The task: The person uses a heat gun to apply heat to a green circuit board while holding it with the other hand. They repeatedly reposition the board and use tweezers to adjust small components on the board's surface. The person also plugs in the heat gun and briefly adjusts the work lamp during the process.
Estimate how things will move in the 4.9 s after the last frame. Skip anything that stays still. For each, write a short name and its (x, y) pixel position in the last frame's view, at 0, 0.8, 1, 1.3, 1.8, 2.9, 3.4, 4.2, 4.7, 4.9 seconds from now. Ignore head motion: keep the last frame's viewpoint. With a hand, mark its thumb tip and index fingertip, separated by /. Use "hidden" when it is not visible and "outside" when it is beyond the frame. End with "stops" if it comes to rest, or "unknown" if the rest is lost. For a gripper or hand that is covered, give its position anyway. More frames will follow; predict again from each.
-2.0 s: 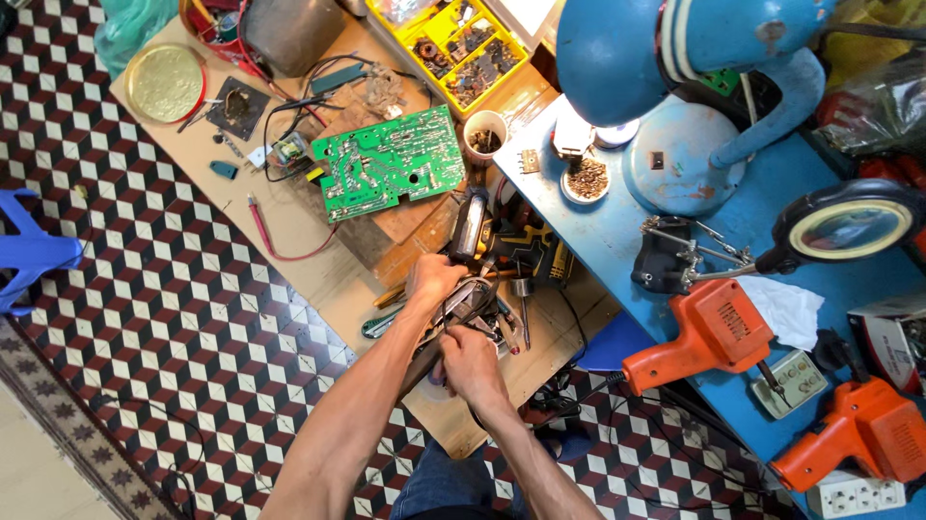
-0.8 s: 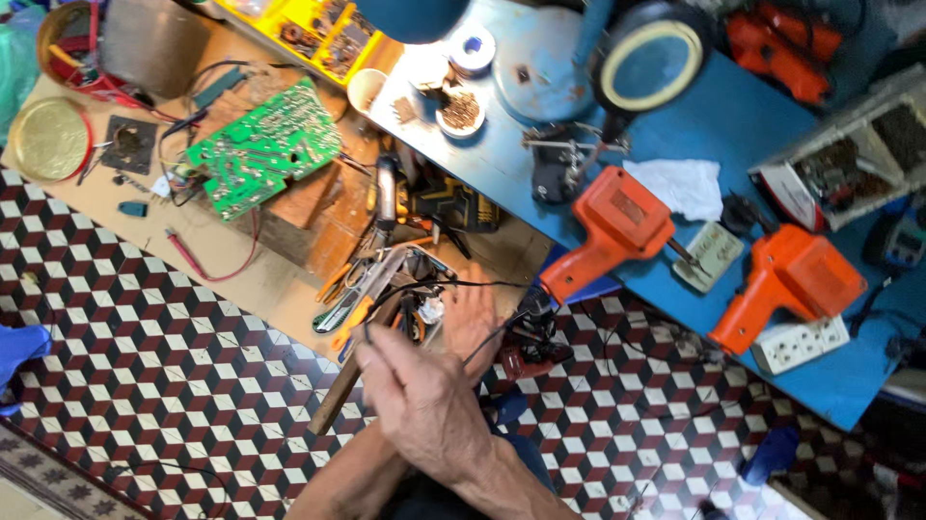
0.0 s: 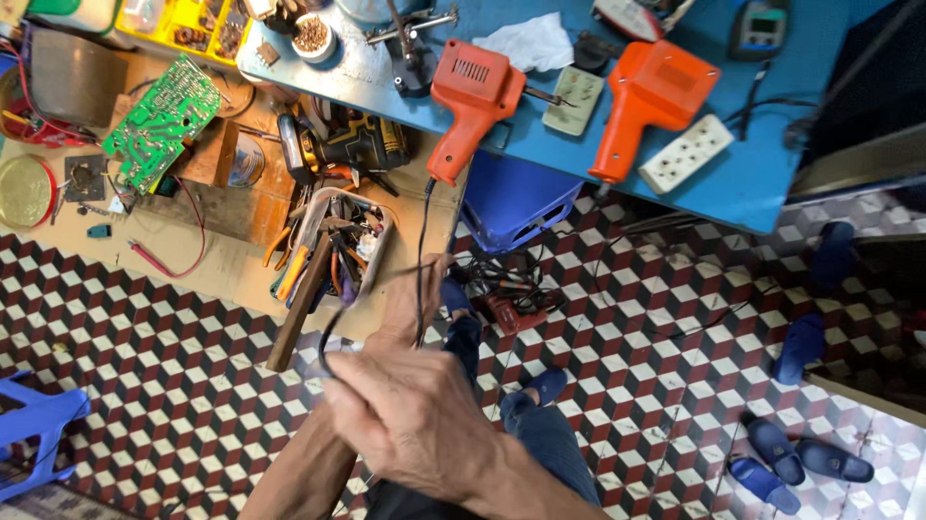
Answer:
orange soldering gun: (473, 94) (473, 94) (473, 94) (473, 94) (473, 94) (473, 94) (473, 94) (477, 59) (485, 143) (510, 211)
black power cord with plug: (330, 339) (316, 448) (472, 451) (529, 452) outside (714, 84) (696, 89) (685, 77) stops
left hand: (443, 259)/(441, 260) (234, 398)/(330, 372) (426, 421)/(483, 427) (413, 420)/(395, 419) (455, 392)/(431, 377) (660, 177)/(626, 137) (661, 141)/(638, 116) (481, 134)/(447, 114) (446, 269)/(456, 261) (407, 331)/(439, 316)
right hand: (331, 388)/(330, 369) (506, 489)/(508, 476) (460, 489)/(466, 475) (628, 417)/(623, 430) outside (720, 88)/(718, 86) (699, 92)/(699, 88) (668, 248)/(695, 232) (586, 225)/(523, 206) (484, 259)/(451, 210)

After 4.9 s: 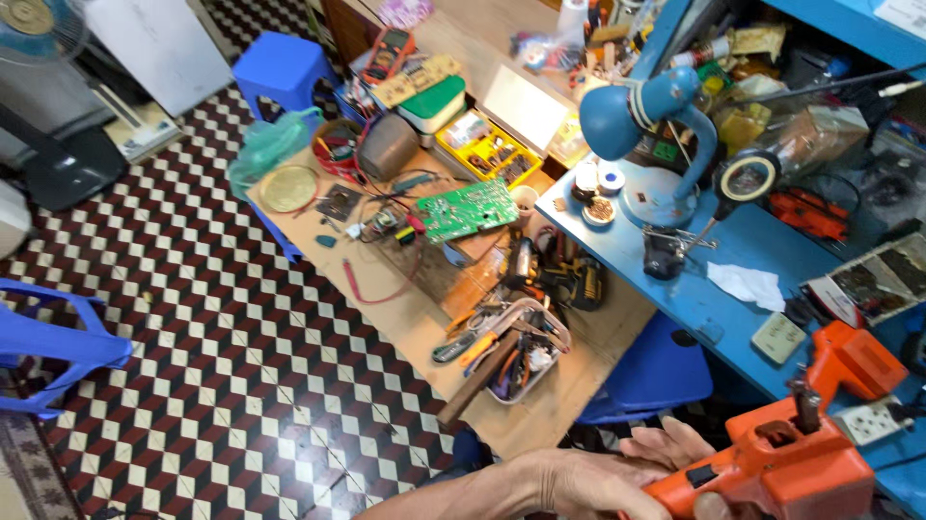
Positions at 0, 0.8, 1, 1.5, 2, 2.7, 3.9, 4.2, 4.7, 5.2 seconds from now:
orange soldering gun: (781, 465) (601, 487) (524, 412) (592, 280) (581, 321) (584, 326) (600, 306) (582, 314) (499, 318) (479, 329)
green circuit board: (466, 209) (466, 209) (466, 209) (466, 209) (466, 209) (466, 209) (466, 209) (466, 209) (466, 209) (470, 229)
left hand: outside (470, 302)/(482, 299) (443, 244)/(454, 244) (429, 200)/(436, 202) (453, 210)/(460, 210) (454, 214)/(459, 214) (449, 219)/(454, 219) (455, 221)/(461, 220) (442, 224)/(447, 223) (417, 253)/(416, 257)
right hand: (721, 488)/(671, 421) (565, 421)/(592, 430) (493, 358)/(516, 369) (562, 265)/(566, 273) (556, 313)/(578, 322) (551, 320)/(584, 331) (566, 297)/(608, 310) (551, 306)/(568, 309) (468, 314)/(476, 316) (444, 330)/(454, 331)

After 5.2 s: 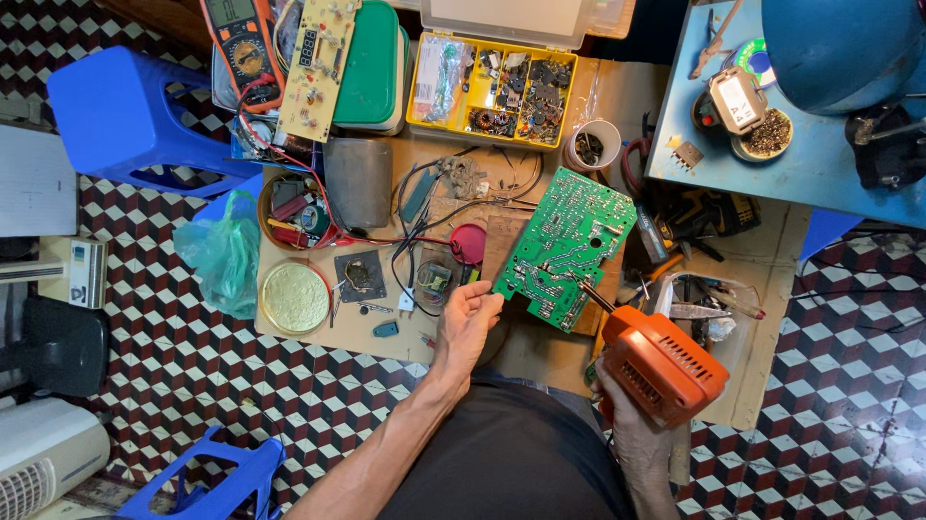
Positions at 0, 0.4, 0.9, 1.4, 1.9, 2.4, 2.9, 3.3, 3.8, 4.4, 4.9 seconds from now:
orange soldering gun: (658, 367) (661, 381) (649, 378) (646, 372) (646, 368) (647, 369) (653, 368) (662, 373) (883, 259) (867, 244) (875, 242)
left hand: (497, 297)/(487, 285) (524, 303)/(527, 306) (542, 305)/(545, 306) stops
right hand: (602, 376)/(608, 361) (607, 387)/(619, 367) (597, 389)/(603, 378) (592, 388)/(593, 370) (592, 384)/(594, 361) (597, 382)/(618, 361) (599, 376)/(605, 364) (606, 378)/(608, 369) (801, 252)/(807, 253) (789, 247)/(819, 237) (791, 242)/(808, 236)

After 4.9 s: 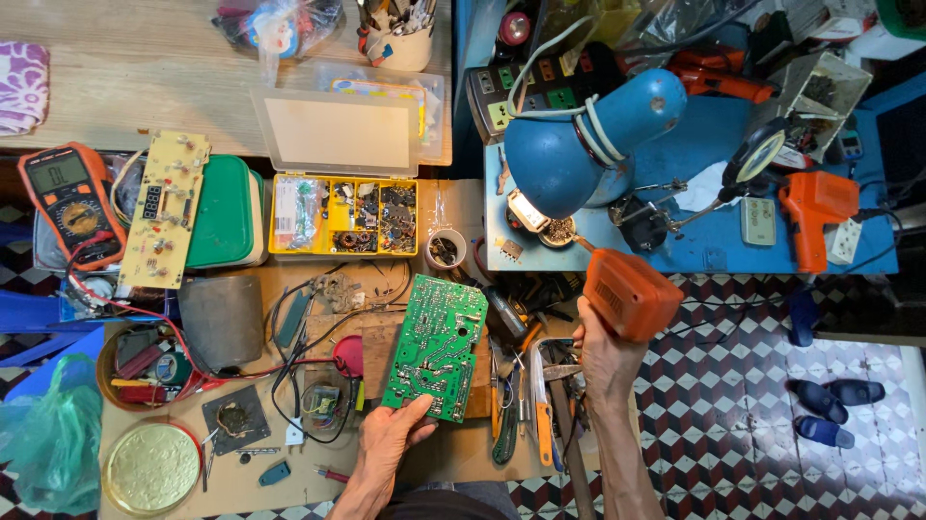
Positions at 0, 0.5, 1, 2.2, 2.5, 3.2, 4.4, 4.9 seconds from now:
orange soldering gun: (629, 295) (617, 337) (534, 426) stops
right hand: (584, 304)/(594, 298) (568, 354)/(575, 342) (495, 455)/(504, 448) (488, 451)/(498, 429) stops

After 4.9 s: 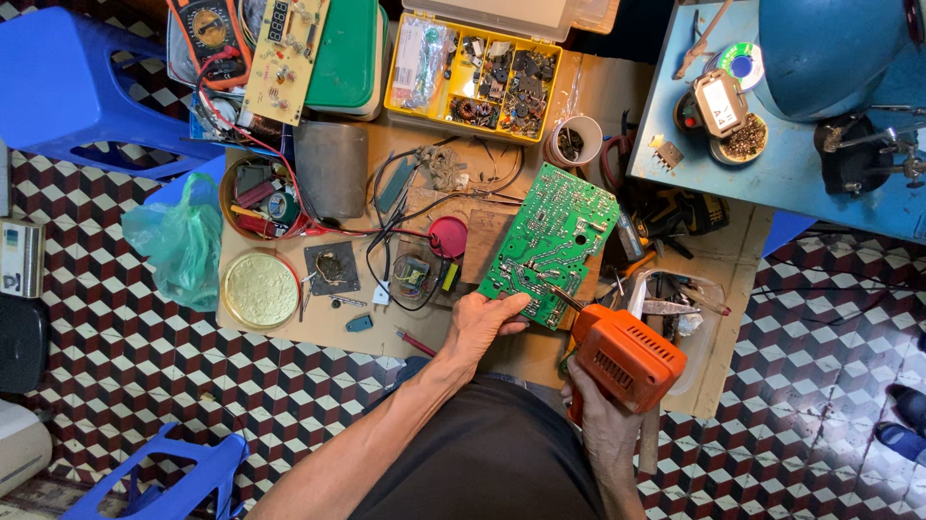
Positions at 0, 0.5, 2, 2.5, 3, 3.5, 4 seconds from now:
orange soldering gun: (625, 358) (626, 358) (698, 345) (818, 246) (804, 235) (658, 346) (642, 353)
left hand: (523, 298)/(525, 301) (523, 298)/(526, 300) (511, 305)/(509, 312) (487, 282)/(469, 266) (499, 278)/(480, 256) (505, 272)/(490, 259) (516, 269)/(506, 257)
right hand: (576, 369)/(582, 356) (577, 368)/(586, 353) (637, 335)/(643, 324) (751, 233)/(758, 237) (738, 225)/(754, 224) (599, 351)/(608, 339) (585, 364)/(593, 349)

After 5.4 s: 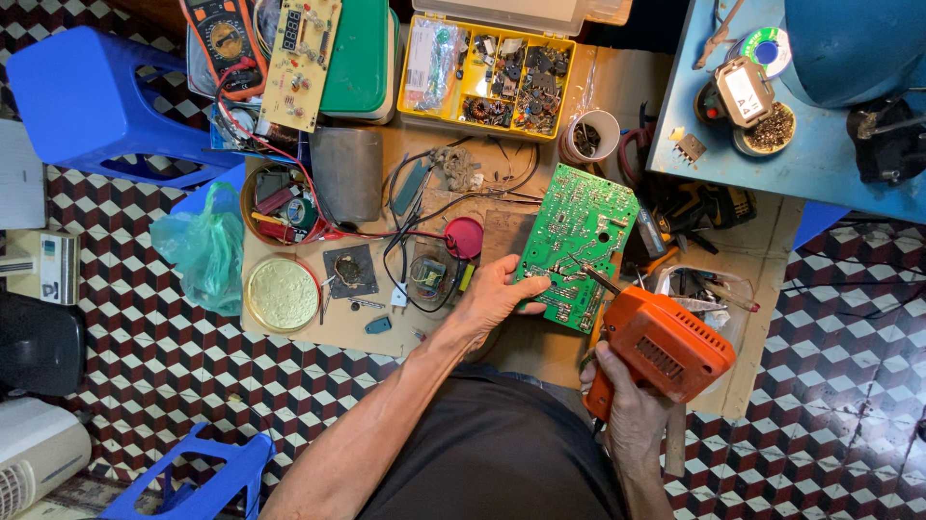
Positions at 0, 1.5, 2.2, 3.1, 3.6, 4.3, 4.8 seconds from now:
orange soldering gun: (663, 345) (726, 326) stops
metal tweezers: hidden (608, 267) (641, 281) (561, 267) (598, 260) (587, 290) (591, 293)
left hand: (544, 280)/(546, 273) (520, 274)/(527, 265) (520, 268)/(531, 259) (500, 241)/(526, 248) stops
right hand: (606, 354)/(616, 337) (614, 269)/(614, 275) (637, 296)/(638, 300) (576, 285)/(569, 269) (607, 284)/(601, 273) (596, 308)/(586, 293) (598, 310)/(590, 292)

